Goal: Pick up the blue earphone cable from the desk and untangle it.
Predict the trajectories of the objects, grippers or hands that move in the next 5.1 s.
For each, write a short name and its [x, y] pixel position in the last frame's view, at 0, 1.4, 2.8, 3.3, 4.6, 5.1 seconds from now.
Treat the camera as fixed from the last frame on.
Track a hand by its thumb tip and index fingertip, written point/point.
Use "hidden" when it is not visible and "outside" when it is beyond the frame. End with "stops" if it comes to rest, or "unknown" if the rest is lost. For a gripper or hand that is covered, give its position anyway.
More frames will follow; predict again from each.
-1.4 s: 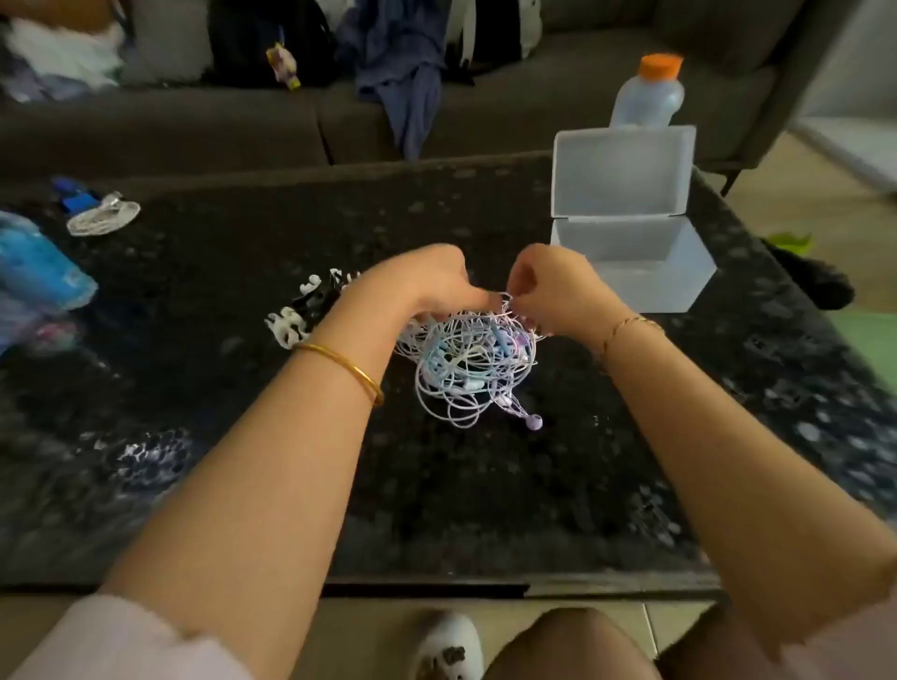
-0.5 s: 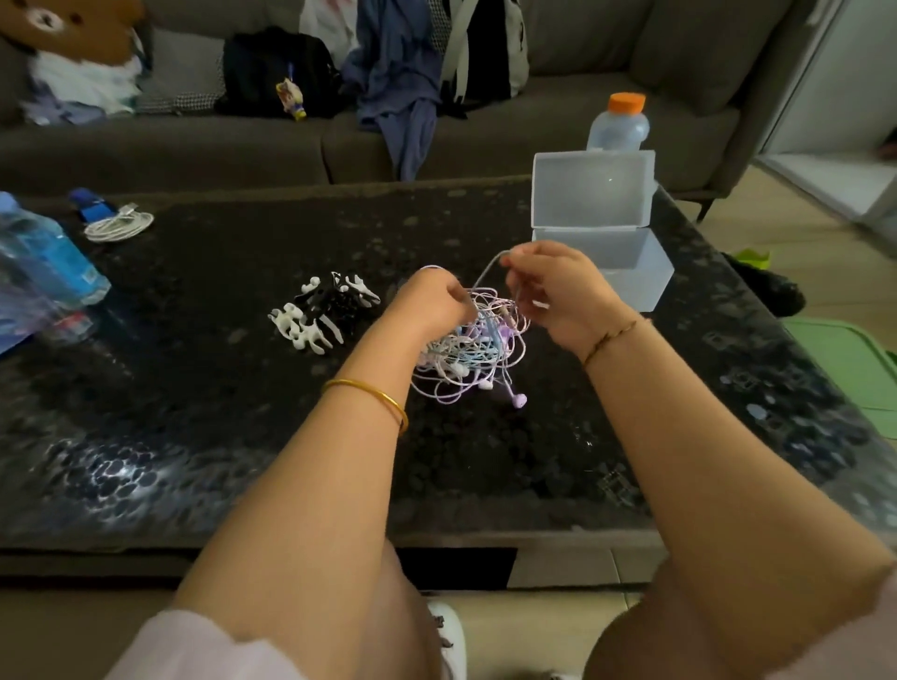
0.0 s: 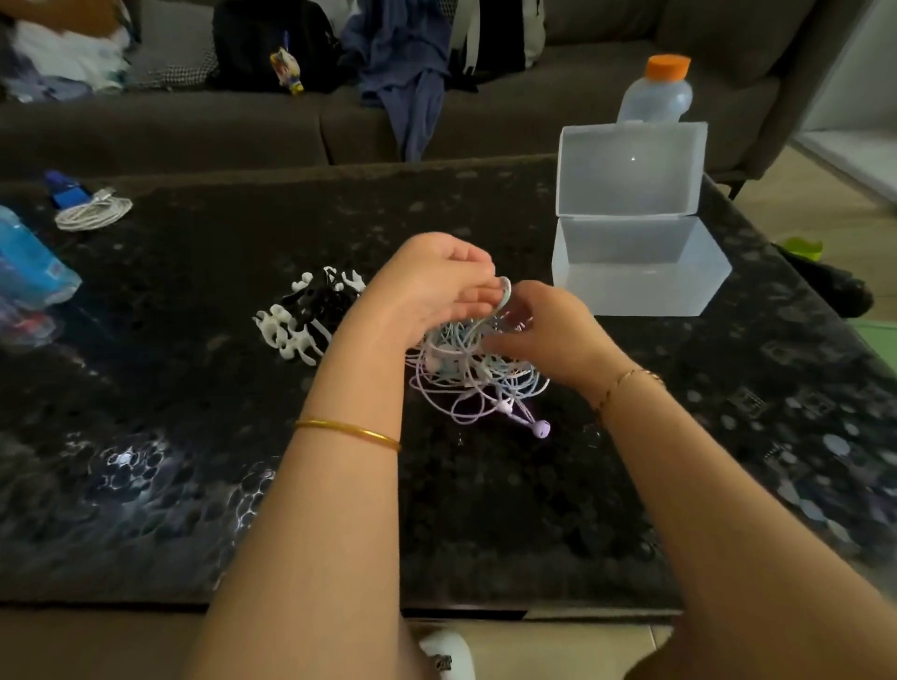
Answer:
light blue earphone cable: [479, 336] [482, 347] [475, 340] [460, 342] [513, 328] [516, 333]
left hand: [489, 269]/[495, 263] [452, 345]/[452, 325] [465, 316]/[468, 311] [433, 301]/[450, 299] [486, 294]/[498, 295] [487, 330]/[497, 314]
right hand: [480, 340]/[491, 313] [483, 302]/[475, 301] [477, 296]/[478, 281] [495, 302]/[504, 278] [562, 295]/[572, 280] [558, 228]/[563, 260]

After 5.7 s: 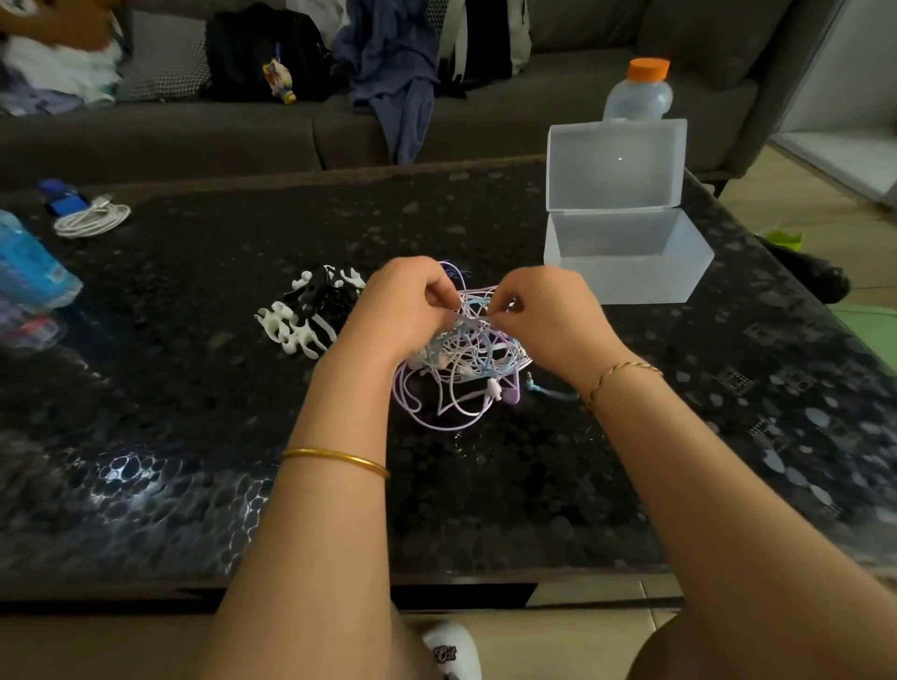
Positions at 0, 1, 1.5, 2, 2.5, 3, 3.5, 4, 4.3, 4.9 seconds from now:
light blue earphone cable: [484, 344] [502, 341] [489, 350] [497, 339] [503, 337] [512, 342] [514, 340] [517, 353] [515, 341] [519, 324]
tangle of white and purple earphones: [460, 362] [467, 358] [466, 362] [469, 361] [463, 356] [468, 356] [476, 356] [469, 356] [476, 354] [471, 349]
left hand: [454, 316]/[464, 306] [467, 345]/[466, 332] [459, 319]/[470, 319] [470, 338]/[467, 332] [447, 305]/[447, 308] [470, 304]/[463, 308] [475, 340]/[466, 336] [475, 313]/[475, 318] [473, 335]/[463, 338] [415, 317]/[446, 305]
right hand: [497, 302]/[488, 305] [502, 260]/[497, 263] [507, 322]/[509, 309] [497, 290]/[513, 280] [515, 301]/[530, 304] [495, 281]/[489, 273] [505, 274]/[499, 284] [505, 302]/[504, 312] [504, 283]/[500, 294] [557, 305]/[549, 301]

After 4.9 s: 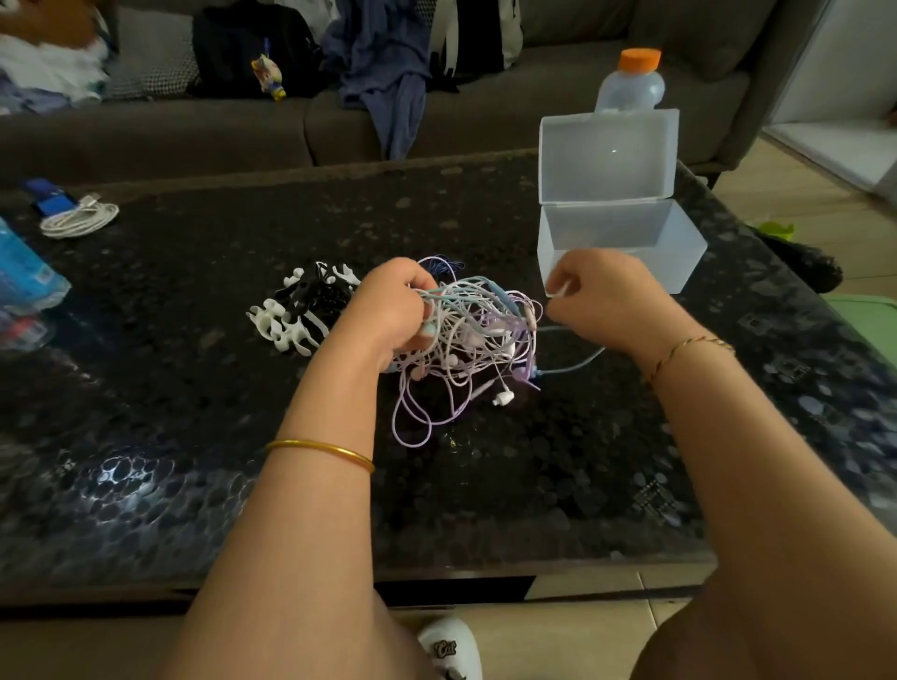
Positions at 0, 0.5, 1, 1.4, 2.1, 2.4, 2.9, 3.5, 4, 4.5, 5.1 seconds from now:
light blue earphone cable: [513, 317] [528, 284] [518, 337] [547, 369] [540, 346] [561, 367] [552, 383] [551, 371] [531, 399] [542, 392] [536, 386]
left hand: [408, 312]/[439, 299] [425, 326]/[434, 332] [470, 291]/[468, 294] [464, 302]/[466, 296] [465, 318]/[463, 319] [466, 314]/[459, 318] [473, 325]/[466, 327] [458, 322]/[455, 304] [420, 298]/[449, 291] [447, 328]/[467, 306] [432, 295]/[446, 293]
right hand: [551, 298]/[543, 294] [568, 208]/[562, 256] [542, 319]/[553, 346] [568, 266]/[550, 256] [556, 206]/[558, 214] [587, 270]/[586, 253] [500, 273]/[498, 280] [556, 254]/[552, 257] [482, 308]/[487, 311] stops

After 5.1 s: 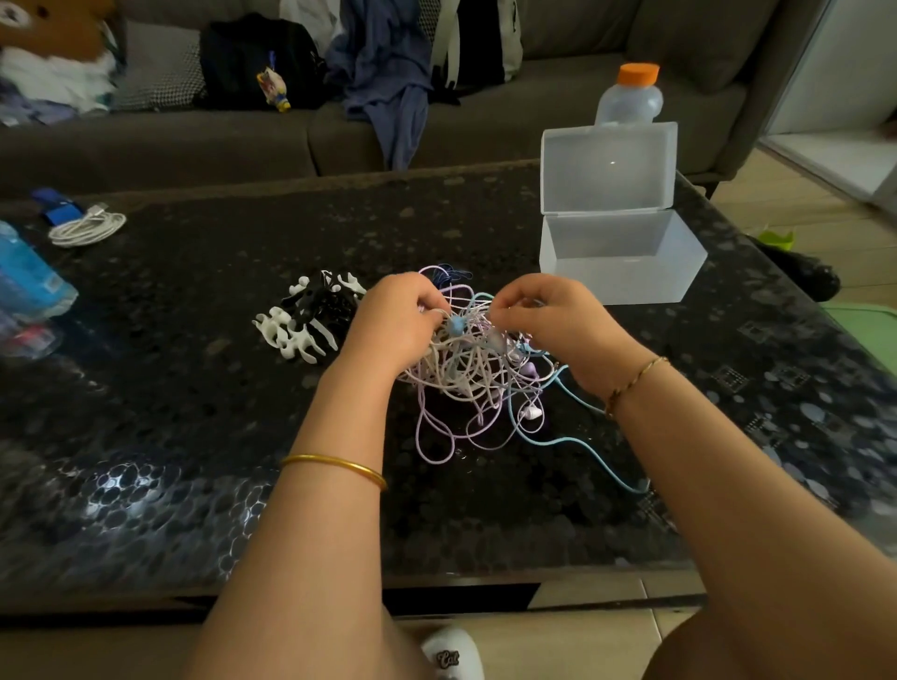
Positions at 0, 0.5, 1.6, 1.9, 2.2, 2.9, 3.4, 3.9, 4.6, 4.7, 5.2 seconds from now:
light blue earphone cable: [540, 393] [543, 391] [546, 401] [547, 395] [560, 385] [585, 409] [574, 417] [569, 416] [567, 423] stops
left hand: [437, 303]/[451, 302] [470, 309]/[483, 292] [448, 295]/[455, 285] [459, 293]/[480, 291] [462, 324]/[479, 321] [457, 333]/[472, 329] [463, 322]/[479, 323] [457, 345]/[464, 333] [491, 306]/[484, 315] [497, 317]/[482, 313] [493, 304]/[479, 307]
right hand: [491, 313]/[489, 313] [500, 291]/[492, 299] [484, 314]/[485, 336] [499, 291]/[491, 305] [574, 256]/[568, 256] [620, 326]/[625, 323] [496, 302]/[511, 328] [543, 279]/[543, 298] [531, 256]/[519, 280] [529, 261]/[514, 281] [493, 276]/[498, 290]

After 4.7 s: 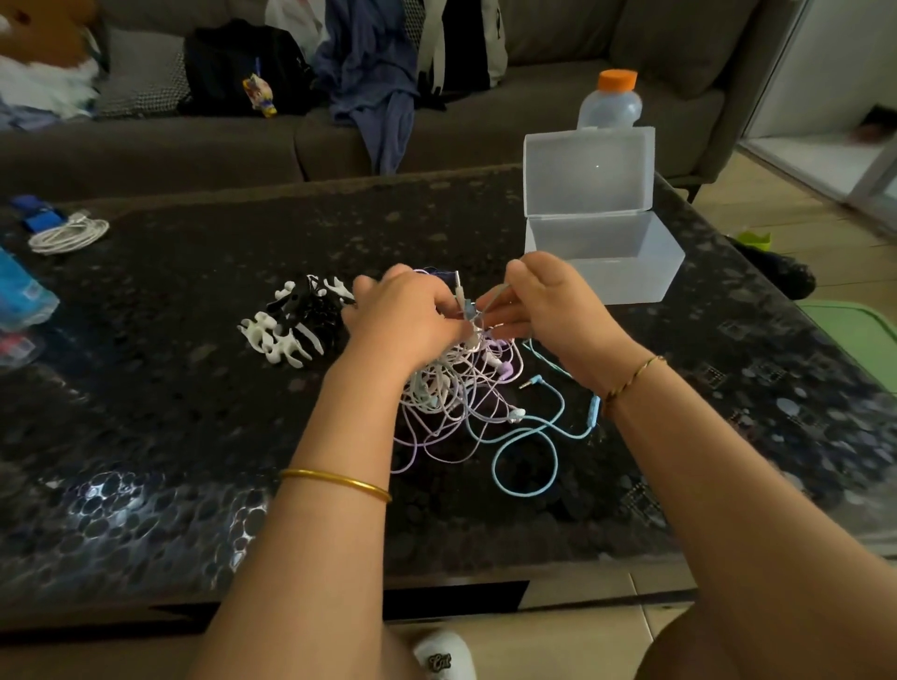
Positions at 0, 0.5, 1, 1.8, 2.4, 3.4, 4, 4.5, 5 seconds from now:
light blue earphone cable: [549, 421] [547, 420] [539, 418] [538, 417] [530, 431] [535, 384] [528, 408] [535, 379] [524, 393]
left hand: [480, 318]/[466, 315] [477, 306]/[462, 308] [467, 313]/[465, 307] [460, 319]/[466, 314] [420, 295]/[421, 272] [423, 351]/[450, 318] [435, 342]/[446, 312] [445, 342]/[453, 329] [437, 346]/[450, 324]
right hand: [510, 262]/[496, 282] [475, 278]/[481, 291] [479, 305]/[484, 304] [500, 285]/[496, 287] [455, 381]/[476, 387] [543, 265]/[531, 250] [500, 337]/[499, 339] [557, 242]/[562, 246] [482, 288]/[498, 285]

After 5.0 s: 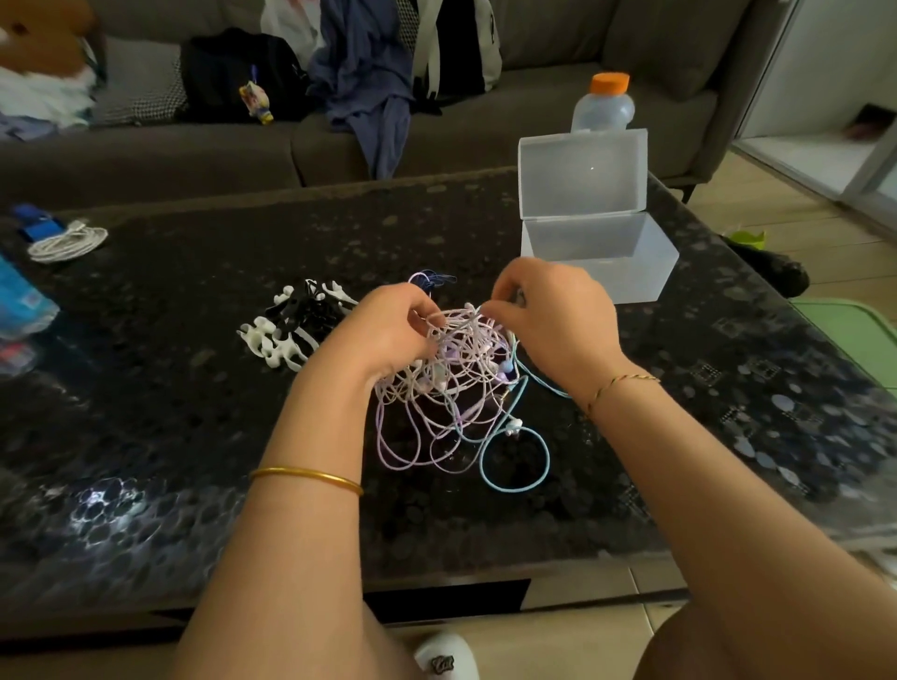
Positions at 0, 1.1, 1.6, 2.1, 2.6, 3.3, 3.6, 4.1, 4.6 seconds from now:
light blue earphone cable: [521, 393] [527, 375] [535, 378] [544, 398] [540, 392] [533, 364] [545, 379] [552, 397] [560, 389]
left hand: [435, 348]/[448, 326] [452, 324]/[438, 319] [459, 307]/[475, 295] [461, 330]/[461, 322] [442, 329]/[448, 333] [460, 349]/[456, 348] [441, 331]/[426, 342] [438, 318]/[444, 328] [490, 326]/[484, 298]
right hand: [479, 290]/[494, 286] [513, 238]/[509, 254] [496, 246]/[485, 258] [479, 314]/[472, 308] [481, 297]/[469, 302] [511, 248]/[516, 248] [541, 256]/[519, 254] [481, 320]/[481, 320] [485, 275]/[489, 289]

